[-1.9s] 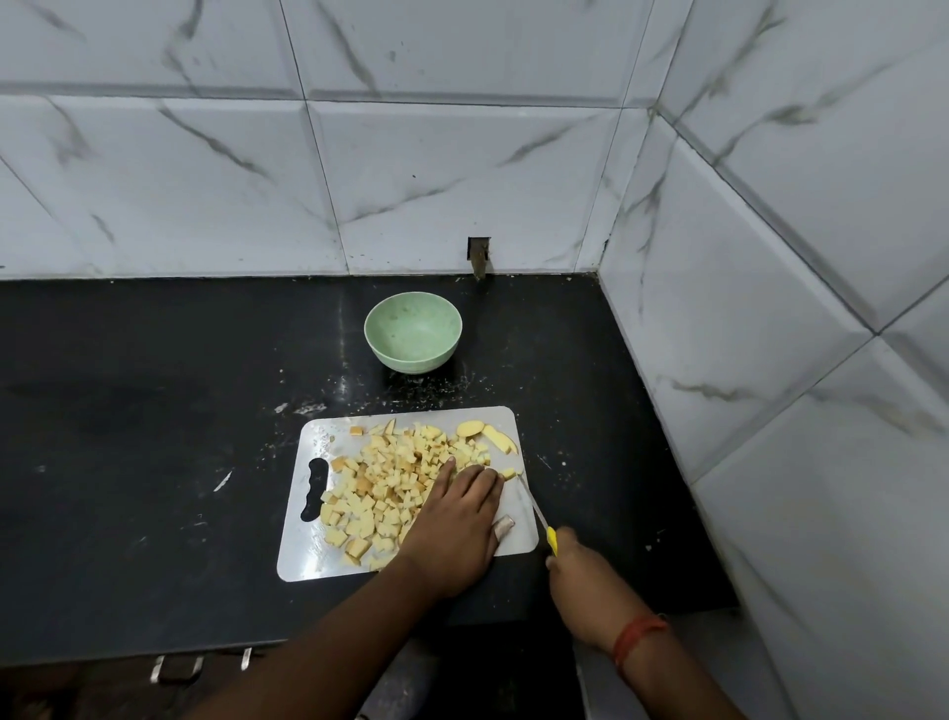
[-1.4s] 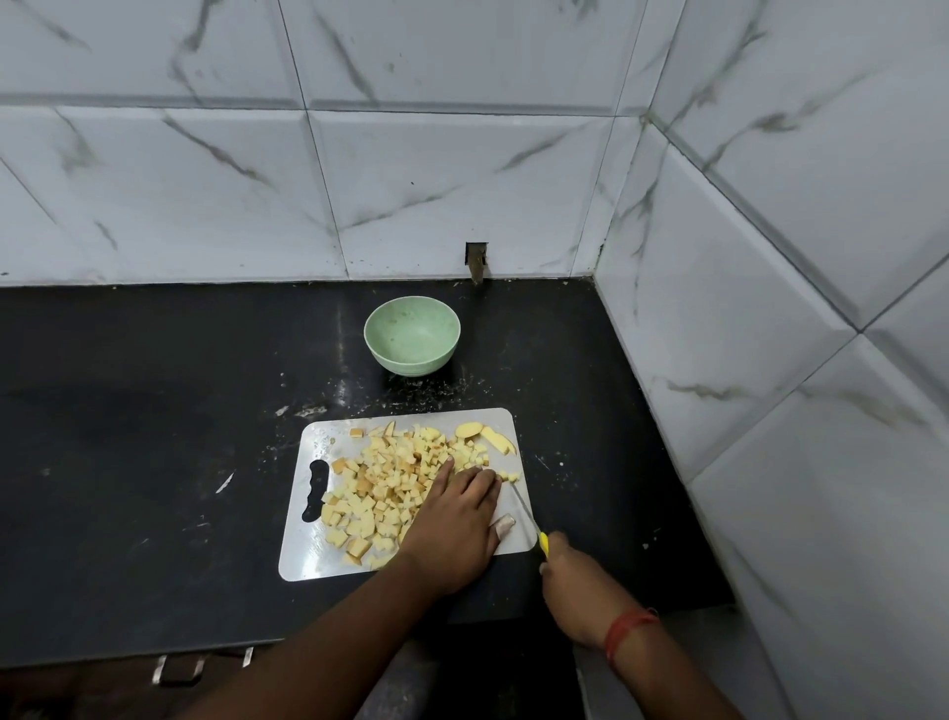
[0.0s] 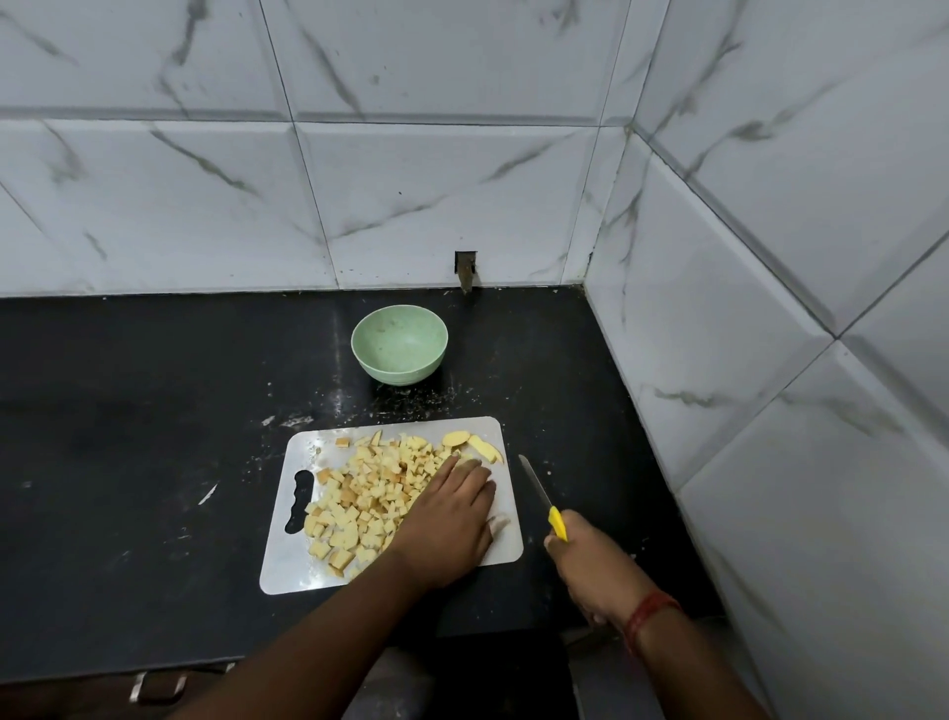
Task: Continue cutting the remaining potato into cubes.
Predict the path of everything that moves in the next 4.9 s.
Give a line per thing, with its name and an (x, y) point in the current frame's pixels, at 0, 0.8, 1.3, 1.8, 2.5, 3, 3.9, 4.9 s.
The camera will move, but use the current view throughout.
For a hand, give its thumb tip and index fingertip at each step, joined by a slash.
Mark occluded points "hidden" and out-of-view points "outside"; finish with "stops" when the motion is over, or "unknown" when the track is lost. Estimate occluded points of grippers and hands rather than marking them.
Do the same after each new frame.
yellow-handled knife: (550, 508) (537, 486) (538, 491) (528, 502) (516, 513) (509, 509) (510, 526) (516, 531)
pale potato strip: (482, 448) (485, 446) (509, 480) (492, 473) stops
left hand: (501, 512)/(483, 490) (518, 499)/(504, 455) (517, 516)/(499, 481) (489, 521)/(476, 481) (484, 518)/(475, 479) (484, 518)/(475, 478) (479, 517)/(471, 479) (477, 517)/(466, 482)
right hand: (548, 531)/(548, 538) (539, 511)/(535, 515) (534, 513)/(534, 518) (526, 522)/(531, 527) (523, 546)/(524, 529) (516, 538)/(514, 530) (516, 555)/(515, 546) (518, 554)/(520, 561)

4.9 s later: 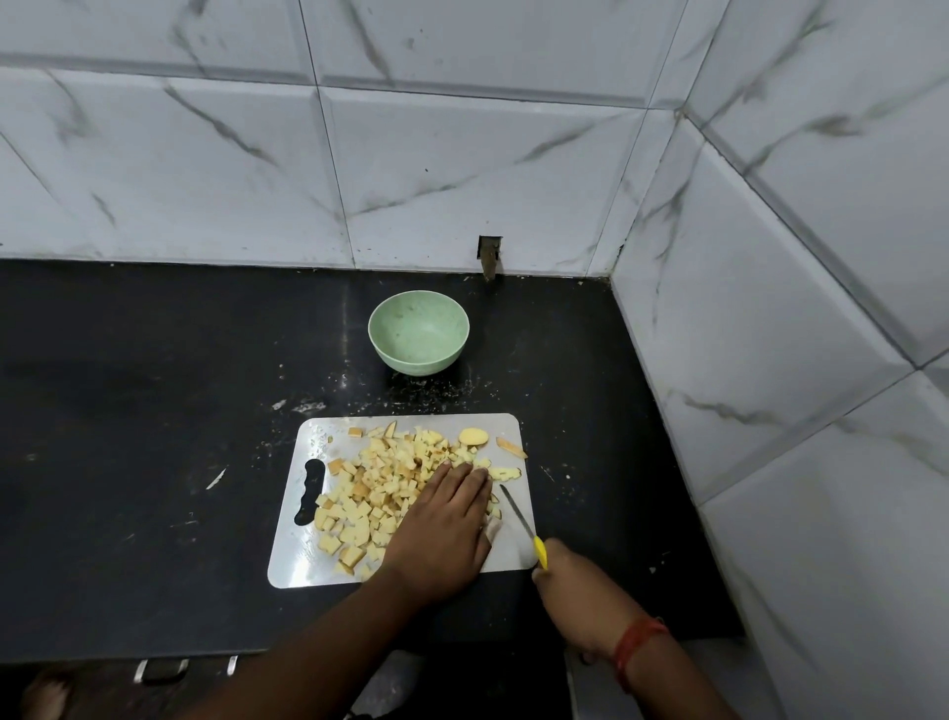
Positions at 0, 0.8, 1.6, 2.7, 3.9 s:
yellow-handled knife: (534, 537) (568, 509) (546, 500) (537, 494) (525, 495)
left hand: (492, 519)/(482, 481) (518, 483)/(504, 441) (505, 496)/(491, 461) (498, 492)/(491, 457) (496, 489)/(486, 453)
right hand: (535, 562)/(536, 569) (561, 535)/(564, 538) (543, 524)/(543, 520) (541, 520)/(542, 518) (530, 518)/(529, 518)

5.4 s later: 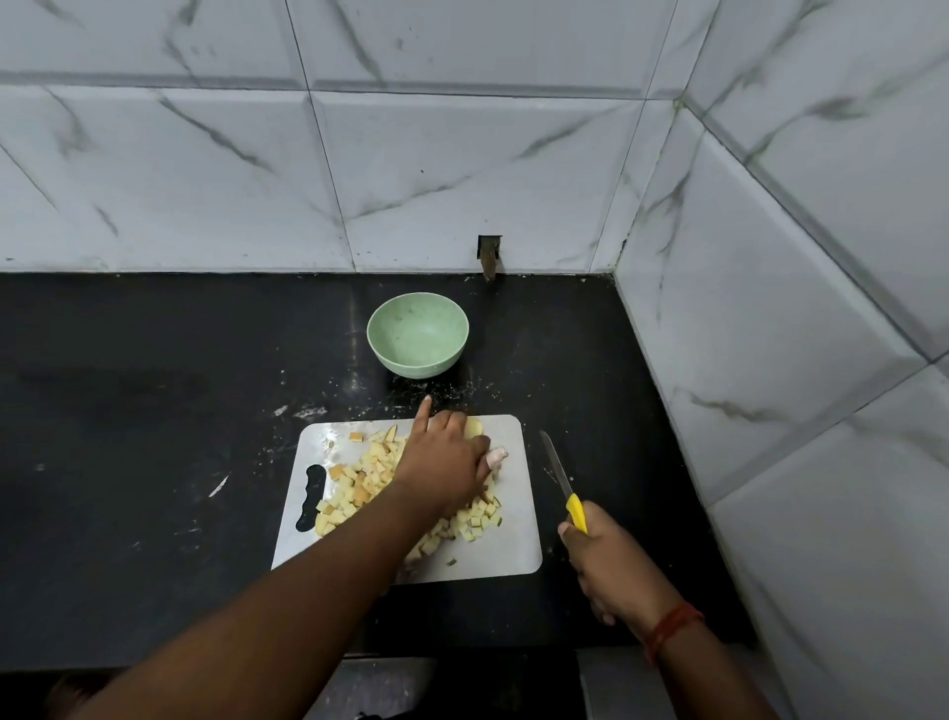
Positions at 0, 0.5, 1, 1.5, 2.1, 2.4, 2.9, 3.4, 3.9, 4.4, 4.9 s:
yellow-handled knife: (571, 494) (581, 483) (570, 493) (552, 507) (542, 533) (557, 543) (529, 509) (547, 560) (550, 523) (558, 516) (561, 476)
round potato end slice: (473, 428) (494, 451) (516, 477) (516, 478) (513, 477) (514, 479) stops
left hand: (492, 452)/(479, 441) (537, 484)/(528, 454) (519, 521)/(517, 474) (519, 527)/(513, 477) (516, 522)/(511, 476) (516, 529)/(509, 478) (513, 529)/(506, 478) (517, 532)/(506, 479) (523, 524)/(511, 480) (517, 516)/(511, 492) (508, 512)/(509, 479)
right hand: (560, 521)/(564, 534) (569, 509)/(573, 516) (558, 517)/(561, 531) (546, 529)/(552, 535) (550, 568)/(551, 556) (552, 570)/(557, 573) (532, 542)/(535, 528) (549, 593)/(553, 585) (549, 547)/(558, 544) (564, 540)/(569, 533) (558, 498)/(558, 500)

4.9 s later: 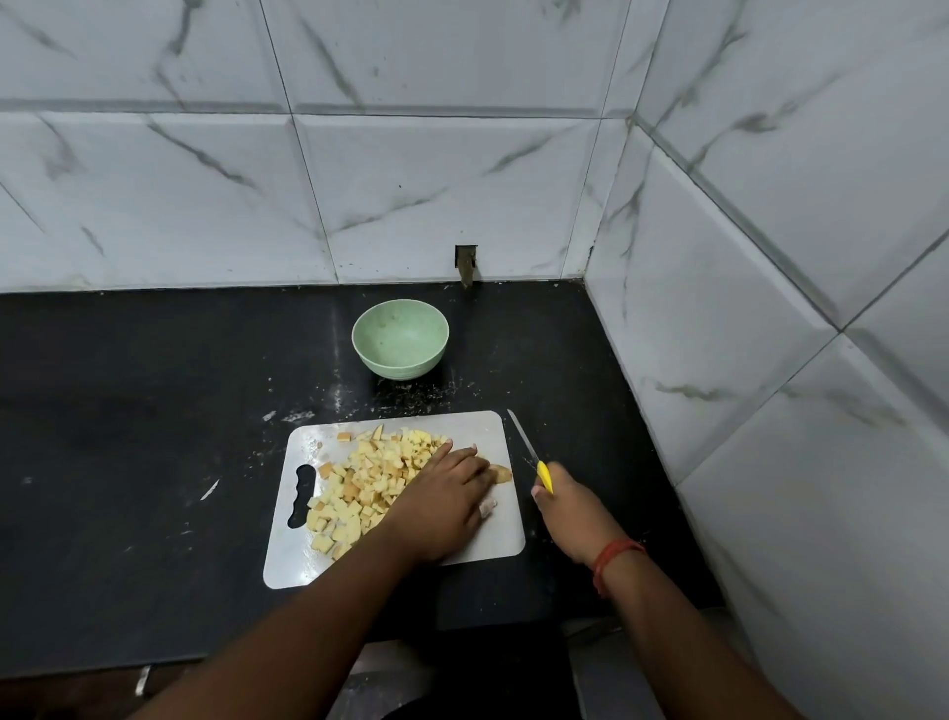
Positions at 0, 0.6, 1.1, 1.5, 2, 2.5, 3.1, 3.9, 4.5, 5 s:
yellow-handled knife: (540, 462) (507, 466) (519, 459) (524, 482) (522, 505) (531, 510) (515, 502) (521, 500) (512, 502) (509, 507)
left hand: (491, 499)/(492, 470) (493, 502)/(492, 464) (494, 503)/(496, 463) (495, 503)/(495, 463) (496, 503)/(494, 464) (494, 517)/(485, 471) (494, 515)/(486, 469) (495, 514)/(485, 470) (493, 518)/(483, 472) (491, 510)/(482, 474)
right hand: (538, 483)/(538, 485) (508, 492)/(500, 463) (515, 482)/(508, 466) (525, 504)/(528, 504) (528, 536)/(531, 523) (534, 535)/(538, 536) (520, 531)/(524, 515) (523, 526)/(528, 523) (516, 528)/(520, 521) (516, 538)/(518, 530)

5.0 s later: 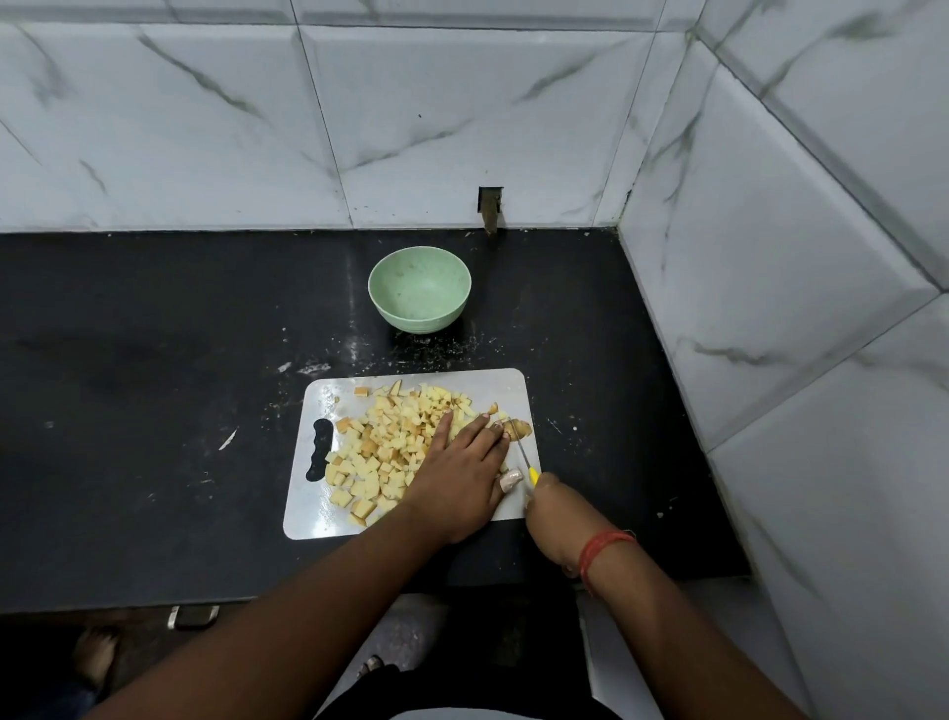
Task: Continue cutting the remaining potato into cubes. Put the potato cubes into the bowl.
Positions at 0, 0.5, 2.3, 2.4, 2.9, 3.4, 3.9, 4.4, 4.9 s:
yellow-handled knife: (531, 469) (550, 479) (537, 477) (540, 481) (571, 464) (573, 414) (573, 419) (571, 400) (578, 424)
pile of potato cubes: (389, 444) (389, 444) (389, 444) (389, 444) (389, 444) (389, 444) (377, 448) (381, 451) (437, 446)
left hand: (513, 471)/(503, 434) (512, 469)/(504, 430) (513, 474)/(504, 429) (514, 475)/(503, 429) (528, 473)/(508, 428) (529, 453)/(501, 411) (495, 454)/(481, 407) (477, 458)/(462, 406) (417, 447)/(397, 390)
right hand: (537, 501)/(539, 491) (548, 503)/(557, 508) (543, 505)/(544, 496) (547, 511)/(548, 501) (566, 491)/(570, 491) (583, 455)/(586, 436) (580, 451)/(587, 437) (532, 456)/(542, 418) (456, 441)/(471, 384)

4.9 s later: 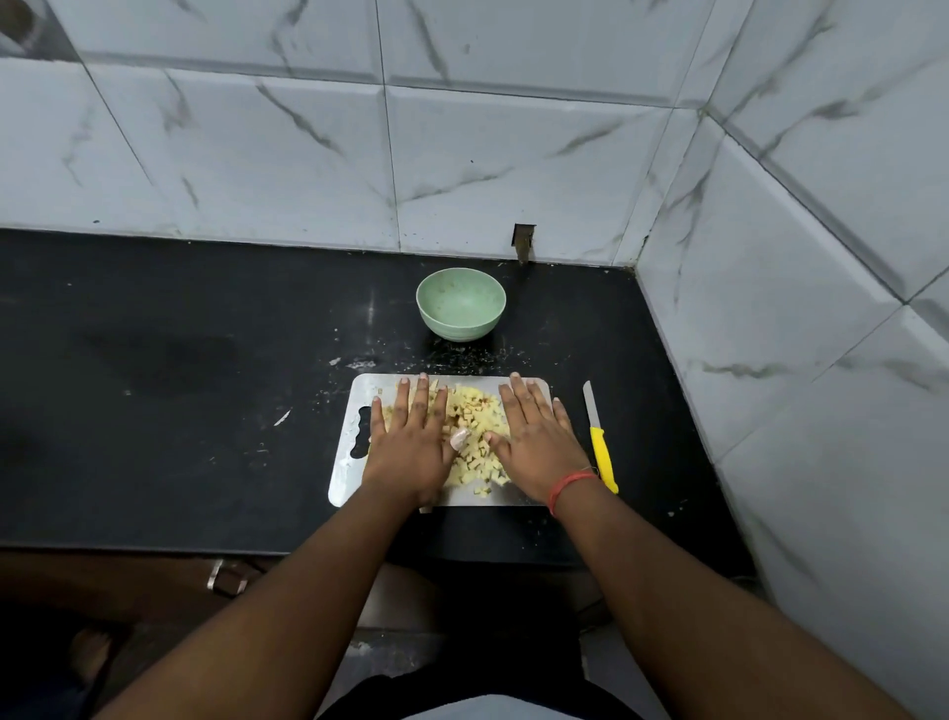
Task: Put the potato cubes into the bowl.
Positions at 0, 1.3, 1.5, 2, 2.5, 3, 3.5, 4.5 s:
pile of potato cubes: (469, 438) (450, 449) (450, 451) (451, 456) stops
handful of potato cubes: hidden hidden hidden (453, 406) (454, 399) (465, 389) (467, 287) (466, 313)
left hand: (456, 430)/(439, 383) (443, 414)/(428, 377) (447, 413)/(432, 379) (442, 415)/(433, 404) (435, 404)/(434, 401) (466, 373)/(453, 385) (449, 246)/(460, 269) (456, 241)/(474, 288)
right hand: (490, 428)/(505, 382) (465, 419)/(478, 379) (461, 418)/(468, 382) (463, 417)/(467, 402) (464, 399)/(475, 403) (467, 389)/(478, 398) (464, 249)/(454, 271) (464, 280)/(449, 283)

